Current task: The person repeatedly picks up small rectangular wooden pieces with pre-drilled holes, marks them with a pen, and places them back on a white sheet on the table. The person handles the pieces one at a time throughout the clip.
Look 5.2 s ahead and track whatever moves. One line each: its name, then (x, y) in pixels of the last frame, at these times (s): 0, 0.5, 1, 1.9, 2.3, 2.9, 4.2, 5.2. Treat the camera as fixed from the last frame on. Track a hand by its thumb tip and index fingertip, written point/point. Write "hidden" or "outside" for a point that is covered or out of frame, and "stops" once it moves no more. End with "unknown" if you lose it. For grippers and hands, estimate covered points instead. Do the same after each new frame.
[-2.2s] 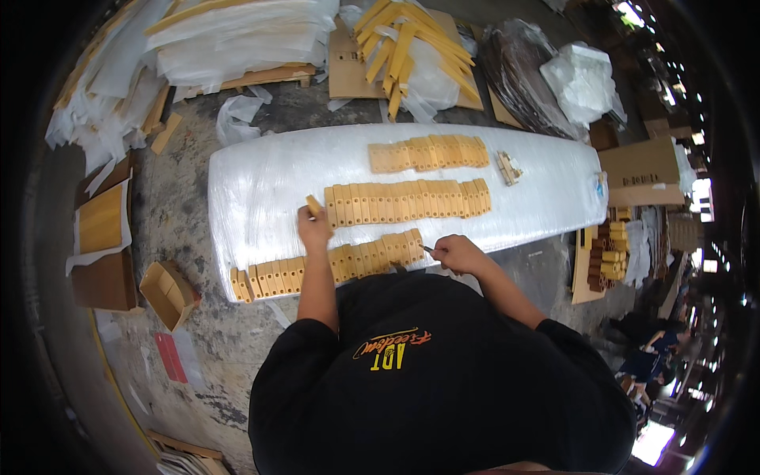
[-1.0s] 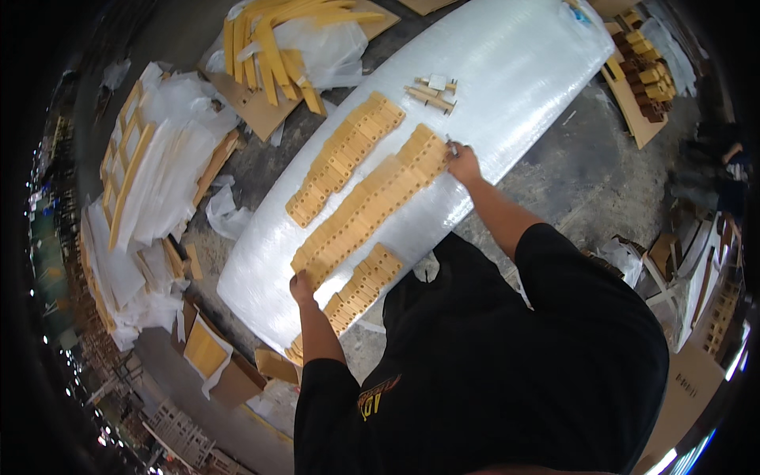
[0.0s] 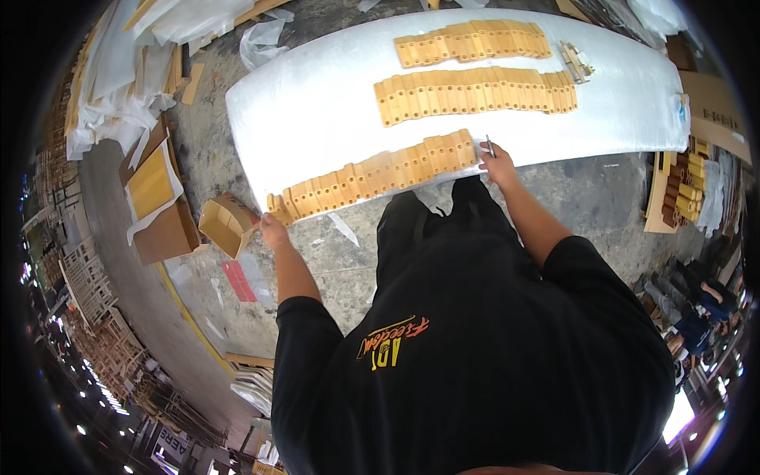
slim metal pen-like tool: (489, 146) (483, 144) (506, 142) (554, 131) (594, 127) (607, 121) hidden hidden
small drilled wooden piece: (470, 146) (472, 146) (482, 144) (513, 140) (541, 113) (552, 93) (629, 132) (619, 100)
row of drilled wooden pieces: (370, 177) (376, 173) (380, 165) (357, 168) stops
left hand: (262, 204)/(262, 211) (273, 192)/(274, 196) (277, 184)/(268, 187) (537, 138)/(539, 139) (574, 112)/(576, 121) (593, 110)/(584, 99) (659, 166)/(666, 129) (662, 148)/(658, 118)
right hand: (479, 152)/(479, 144) (472, 146)/(476, 141) (494, 148)/(497, 144) (551, 134)/(546, 134) (599, 135)/(595, 134) (607, 124)/(602, 120) (676, 168)/(668, 157) (646, 142)/(634, 130)

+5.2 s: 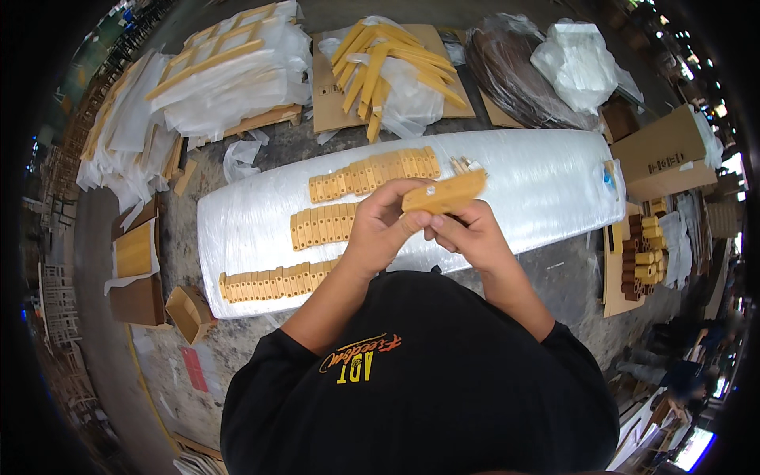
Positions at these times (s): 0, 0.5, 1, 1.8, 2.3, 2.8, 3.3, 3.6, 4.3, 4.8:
slim metal pen-like tool: hidden hidden hidden hidden hidden (429, 259) (437, 252) (469, 237) (477, 265) (482, 286)
small drilled wooden piece: (444, 194) (474, 234) (471, 239) (449, 230) (441, 233) (423, 234) (434, 247) (471, 234) stops
left hand: (428, 218)/(432, 193) (455, 256)/(458, 217) (443, 253)/(423, 223) (403, 230)/(410, 218) (387, 218)/(384, 198) (415, 255)/(412, 241) (412, 261)/(409, 257) (368, 265)/(363, 264) (383, 265)/(372, 249) (387, 263)/(375, 246)
right hand: (433, 220)/(423, 214) (452, 244)/(436, 233) (443, 248)/(426, 233) (443, 239)/(429, 233) (438, 240)/(431, 238) (429, 269)/(434, 261) (428, 253)/(435, 253) (460, 245)/(467, 241) (479, 270)/(486, 268) (477, 285)/(479, 285)

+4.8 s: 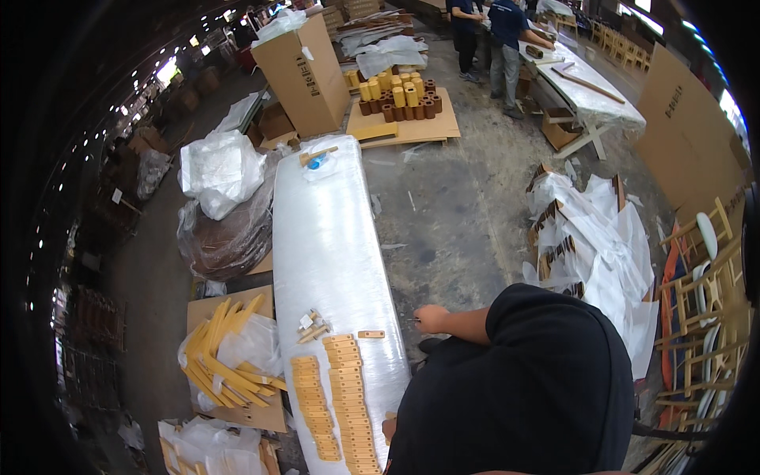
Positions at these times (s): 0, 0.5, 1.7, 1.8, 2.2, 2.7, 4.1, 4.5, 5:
slim metal pen-like tool: (417, 319) (349, 365) hidden hidden (307, 391) hidden (374, 343) (374, 330) (378, 337)
small drilled wooden piece: hidden (322, 390) (316, 379) (318, 378) (264, 422) (296, 392) (376, 346) (379, 347) (370, 349)
left hand: (395, 407)/(380, 416) (337, 388)/(321, 383) (328, 400)/(301, 389) (328, 400)/(304, 390) (273, 430)/(275, 410) (302, 409)/(294, 400) (406, 422)/(412, 422) (415, 431)/(420, 430) (412, 435)/(418, 434)
right hand: (415, 325)/(417, 320) (357, 367)/(356, 368) (327, 372)/(322, 378) (326, 373)/(320, 379) (317, 391)/(324, 391) (316, 405)/(325, 407) (381, 349)/(379, 337) (375, 338)/(378, 329) (381, 350)/(381, 331)

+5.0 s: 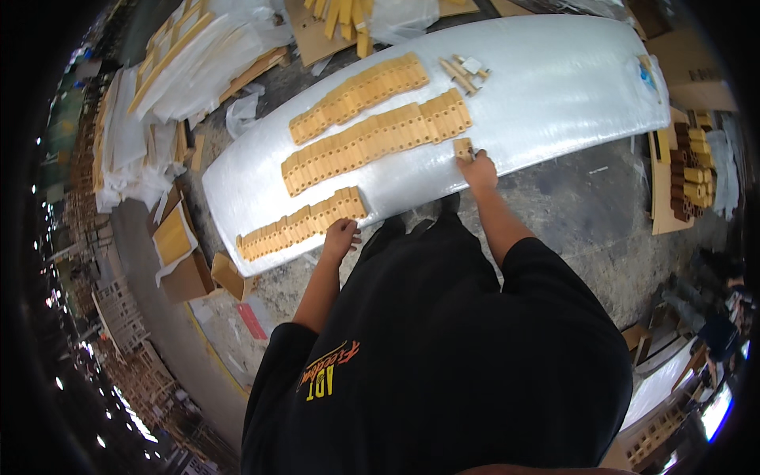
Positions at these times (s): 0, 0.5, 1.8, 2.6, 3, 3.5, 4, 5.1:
slim metal pen-like tool: (471, 153) (490, 167) (405, 159) (387, 116) (403, 128) (344, 131) (377, 174) (436, 155)
small drilled wooden piece: (360, 201) (360, 201) (382, 155) (347, 115) (355, 115) (299, 78) (354, 128) (435, 167)
left hand: (356, 219)/(358, 223) (366, 216)/(352, 186) (399, 165)/(392, 148) (360, 134)/(349, 101) (338, 155)/(334, 117) (288, 114)/(331, 98) (336, 165)/(350, 127) (379, 195)/(372, 191)
right hand: (457, 159)/(478, 155) (476, 171)/(496, 166) (416, 171)/(415, 167) (394, 134)/(390, 117) (402, 135)/(385, 123) (364, 148)/(355, 150) (381, 170)/(370, 184) (428, 163)/(446, 161)

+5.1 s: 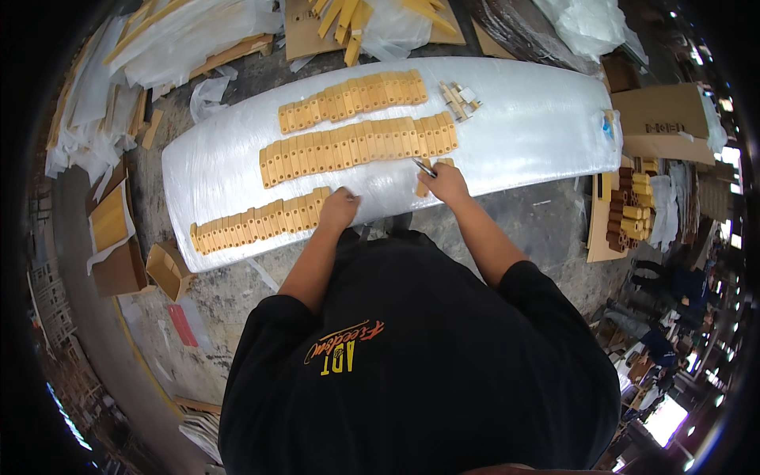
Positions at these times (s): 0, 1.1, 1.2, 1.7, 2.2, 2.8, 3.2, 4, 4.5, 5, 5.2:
slim metal pen-like tool: (425, 169) (460, 220) (459, 219) (449, 201) (417, 164) (449, 162) (428, 150) (422, 153) (420, 154) (415, 176) (416, 176)
small drilled wooden piece: (327, 196) (334, 192) (332, 191) (369, 193) (398, 160) (438, 145) (400, 95) (462, 153) (405, 167) (416, 172) (418, 172)
left hand: (364, 197)/(354, 193) (346, 198)/(336, 191) (346, 195)/(334, 187) (371, 184)/(363, 186) (396, 148)/(402, 151) (417, 166)/(415, 136) (375, 113)/(400, 104) (431, 158)/(433, 138) (405, 174)/(407, 186) (324, 217)/(312, 214) (329, 213)/(314, 211)
right hand: (418, 175)/(432, 177) (453, 221)/(465, 222) (452, 221)/(463, 221) (448, 208)/(451, 207) (430, 174)/(426, 170) (457, 165)/(444, 160) (439, 163)/(424, 171) (435, 174)/(427, 180) (408, 163)/(413, 174) (412, 181)/(424, 180) (417, 181)/(427, 180)

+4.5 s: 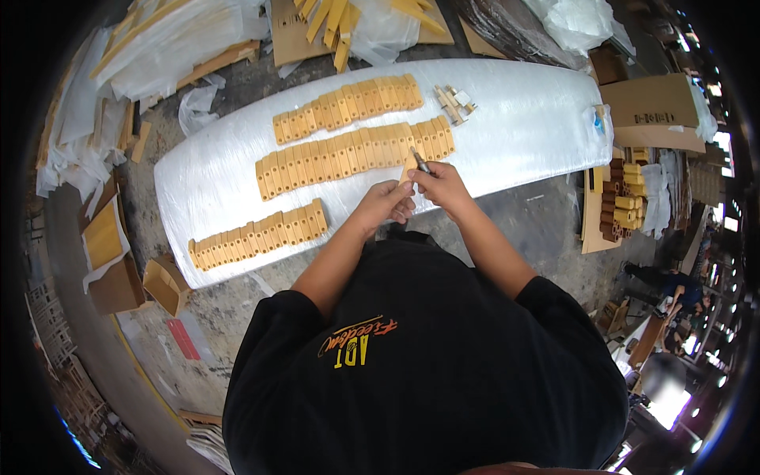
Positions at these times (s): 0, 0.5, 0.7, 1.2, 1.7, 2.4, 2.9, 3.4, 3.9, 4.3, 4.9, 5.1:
slim metal pen-like tool: (420, 162) (412, 180) (414, 181) (438, 187) (419, 171) (425, 163) (430, 155) (438, 156) (444, 157) (408, 175) (415, 177) (429, 193)
small drilled wooden piece: (407, 176) (415, 177) (416, 178) (425, 184) stops
small drilled wooden piece: (321, 216) (317, 214) (319, 212) (350, 198) (417, 165) (473, 166) (433, 106) (476, 175) (410, 152) (410, 189) (417, 187) (416, 187)
left hand: (406, 182)/(408, 194) (324, 229)/(311, 226) (329, 224)/(313, 223) (356, 208)/(345, 209) (415, 178)/(410, 171) (439, 182)/(442, 144) (391, 121)/(416, 115) (448, 192)/(451, 161) (391, 158)/(402, 162) (350, 208)/(343, 205) (318, 218)/(305, 221) (324, 221)/(313, 219)
right hand: (409, 171)/(414, 182) (410, 187)/(422, 185) (416, 186)/(425, 184) (432, 190)/(440, 194) (431, 186)/(433, 192) (465, 172)/(445, 174) (442, 172)/(427, 176) (444, 186)/(429, 193) (425, 163)/(432, 167) (403, 182)/(415, 180) (412, 183)/(424, 180) (423, 196)/(434, 195)

